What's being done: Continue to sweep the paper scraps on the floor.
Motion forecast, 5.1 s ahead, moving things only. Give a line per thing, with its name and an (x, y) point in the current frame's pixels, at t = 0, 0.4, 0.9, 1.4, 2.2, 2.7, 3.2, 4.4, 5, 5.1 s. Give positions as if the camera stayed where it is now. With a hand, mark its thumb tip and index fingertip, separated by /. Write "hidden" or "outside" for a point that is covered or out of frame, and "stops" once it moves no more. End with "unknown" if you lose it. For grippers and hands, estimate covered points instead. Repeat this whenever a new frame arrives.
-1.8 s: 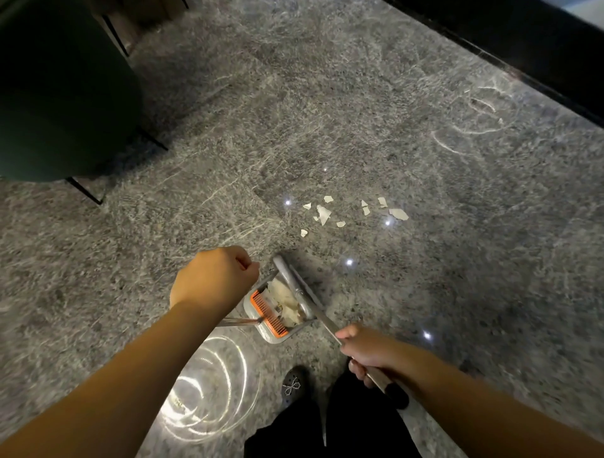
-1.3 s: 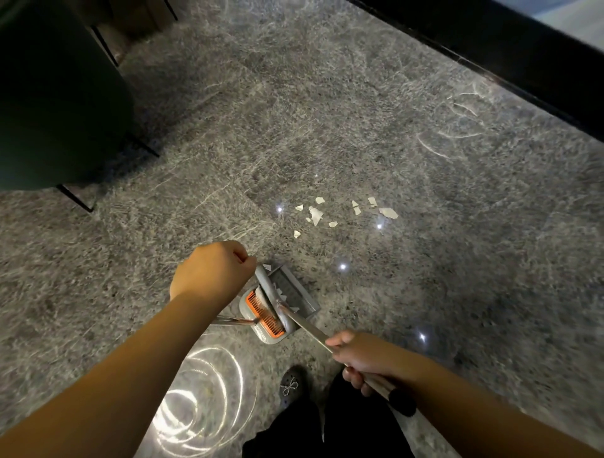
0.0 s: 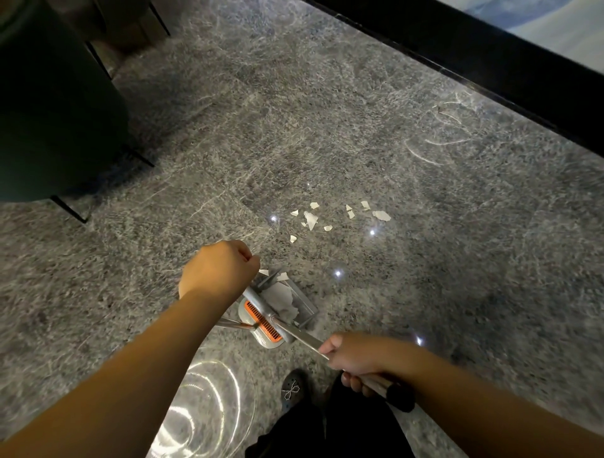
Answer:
gray long-handled dustpan with orange comb: (277, 309) (275, 310) (267, 317) (267, 299) (320, 213) (307, 214) (284, 250) (216, 332) (225, 315) (227, 315)
gray broom with metal handle: (291, 330) (287, 335) (291, 315) (329, 262) (423, 169) (371, 176) (322, 208) (279, 270) (271, 297) (270, 297)
bunch of small white paper scraps: (321, 220) (321, 220) (321, 220) (321, 220) (321, 220) (316, 214) (295, 229) (254, 278) (233, 310) (231, 309)
left hand: (255, 253)/(251, 261) (256, 251)/(251, 259) (249, 256)/(244, 267) (229, 258)/(224, 271) (264, 202)/(262, 205) (260, 212)/(257, 219) (230, 250)/(229, 260) (153, 318)/(156, 330) (174, 272)/(176, 285) (175, 272)/(176, 286)
right hand: (332, 356)/(318, 347) (334, 362)/(322, 354) (350, 337)/(335, 333) (376, 290)/(362, 282) (447, 181)/(438, 181) (388, 184)/(382, 191) (347, 216)/(342, 224) (308, 276)/(319, 279) (308, 296)/(311, 294) (307, 296)/(308, 295)

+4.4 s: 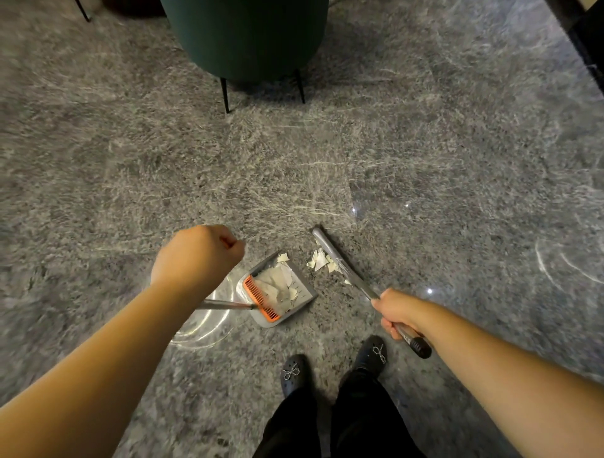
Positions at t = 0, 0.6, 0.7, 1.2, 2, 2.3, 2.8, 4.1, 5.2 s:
gray long-handled dustpan with orange comb: (276, 290) (291, 282) (293, 283) (296, 285) (274, 292) (271, 300) (296, 293) outside outside
gray broom with metal handle: (351, 275) (328, 291) (329, 292) (353, 280) (319, 292) (309, 304) (333, 298) (97, 454) outside
bunch of small white paper scraps: (322, 261) (295, 278) (297, 279) (299, 281) (299, 281) (280, 298) (300, 302) outside hidden
left hand: (241, 238)/(236, 249) (281, 214)/(274, 225) (281, 215)/(273, 226) (272, 223)/(266, 233) (250, 241)/(247, 250) (248, 242)/(243, 253) (255, 248)/(254, 258) outside outside
right hand: (374, 302)/(379, 312) (361, 321)/(363, 319) (361, 320)/(361, 318) (391, 311)/(389, 308) (350, 323)/(350, 318) (339, 336)/(336, 330) (362, 332)/(363, 326) (161, 422)/(161, 428) outside

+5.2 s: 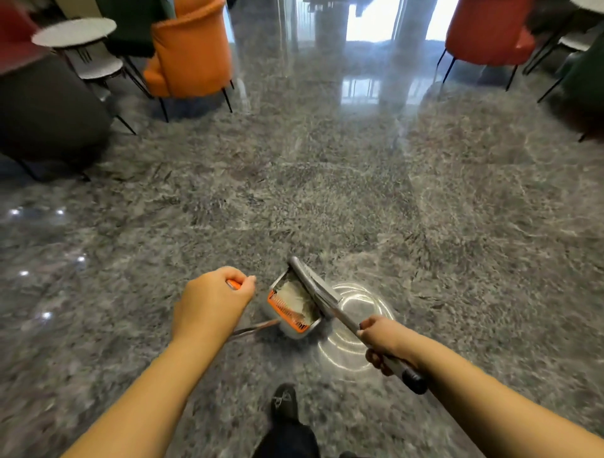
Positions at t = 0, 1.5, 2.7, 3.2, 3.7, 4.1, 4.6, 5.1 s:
gray long-handled dustpan with orange comb: (297, 302) (259, 45) outside outside outside outside outside outside
gray broom with metal handle: (333, 307) (279, 72) (271, 11) outside outside outside outside outside
bunch of small white paper scraps: (299, 298) (261, 49) outside outside outside outside outside outside
left hand: (253, 277)/(247, 294) (240, 33)/(238, 39) outside outside outside outside outside outside
right hand: (363, 335)/(357, 335) (291, 77)/(290, 80) (280, 12)/(279, 17) outside/(274, 0) outside outside outside outside

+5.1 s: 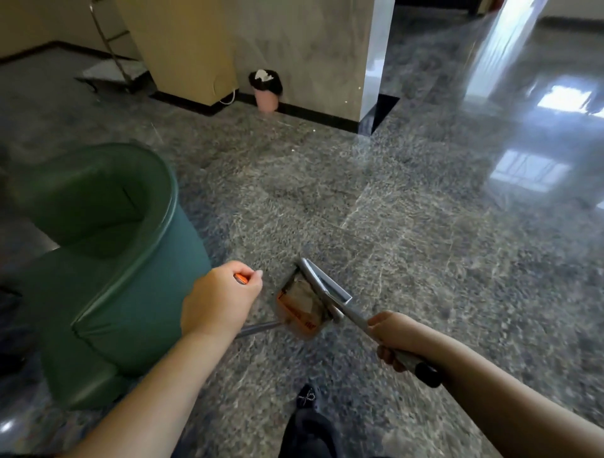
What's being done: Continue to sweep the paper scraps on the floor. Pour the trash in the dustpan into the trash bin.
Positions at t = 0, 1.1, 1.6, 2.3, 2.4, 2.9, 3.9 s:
gray long-handled dustpan with orange comb: (306, 302) (297, 80) (286, 44) (280, 7) (278, 4) outside outside
gray broom with metal handle: (339, 305) (314, 106) (301, 68) (293, 24) (290, 22) (276, 2) outside
bunch of small white paper scraps: (306, 297) (297, 78) (285, 42) (281, 5) (278, 2) outside outside
left hand: (259, 272)/(255, 286) (276, 66)/(274, 73) (270, 31)/(267, 37) outside/(266, 5) outside/(264, 2) outside outside
right hand: (377, 337)/(367, 337) (333, 114)/(329, 120) (315, 73)/(313, 79) (307, 29)/(304, 34) (304, 26)/(301, 31) (288, 5)/(286, 10) outside/(295, 2)

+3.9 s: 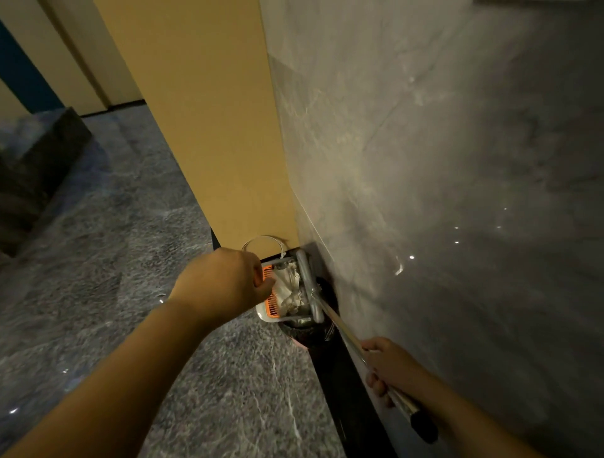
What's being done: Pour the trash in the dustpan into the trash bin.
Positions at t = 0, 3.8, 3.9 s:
gray long-handled dustpan with orange comb: (284, 291) (309, 299) hidden
gray broom with metal handle: (327, 309) (363, 321) (362, 321)
bunch of small white paper scraps: (291, 290) (340, 313) hidden
left hand: (274, 274)/(255, 279) (296, 259)/(275, 265) unknown
right hand: (366, 348)/(357, 342) (389, 353)/(390, 352) (388, 353)/(389, 353)

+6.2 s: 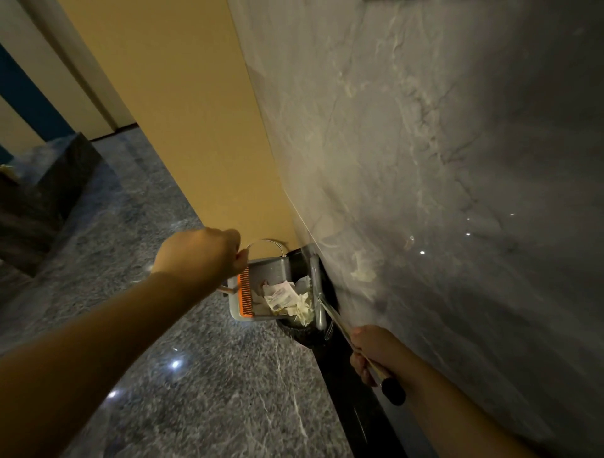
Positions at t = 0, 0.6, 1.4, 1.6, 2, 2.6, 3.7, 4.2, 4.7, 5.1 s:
gray long-handled dustpan with orange comb: hidden (261, 290) (255, 293) (244, 291) (246, 298) (247, 316) (233, 323) (244, 302) (266, 296) (268, 296)
gray broom with metal handle: (329, 310) (329, 310) (328, 311) (326, 310) (326, 313) (317, 309) (321, 321) stops
bunch of small white paper scraps: hidden (295, 305) (288, 304) (286, 306) (286, 310) (282, 321) (288, 323) stops
right hand: (355, 343)/(354, 340) (345, 363)/(346, 355) (353, 338)/(353, 339) (355, 338)/(354, 336) (356, 336)/(358, 345) (344, 336)/(344, 337) (354, 347)/(354, 357) (354, 346)/(355, 360) (338, 359)/(351, 365) (352, 353)/(349, 351)

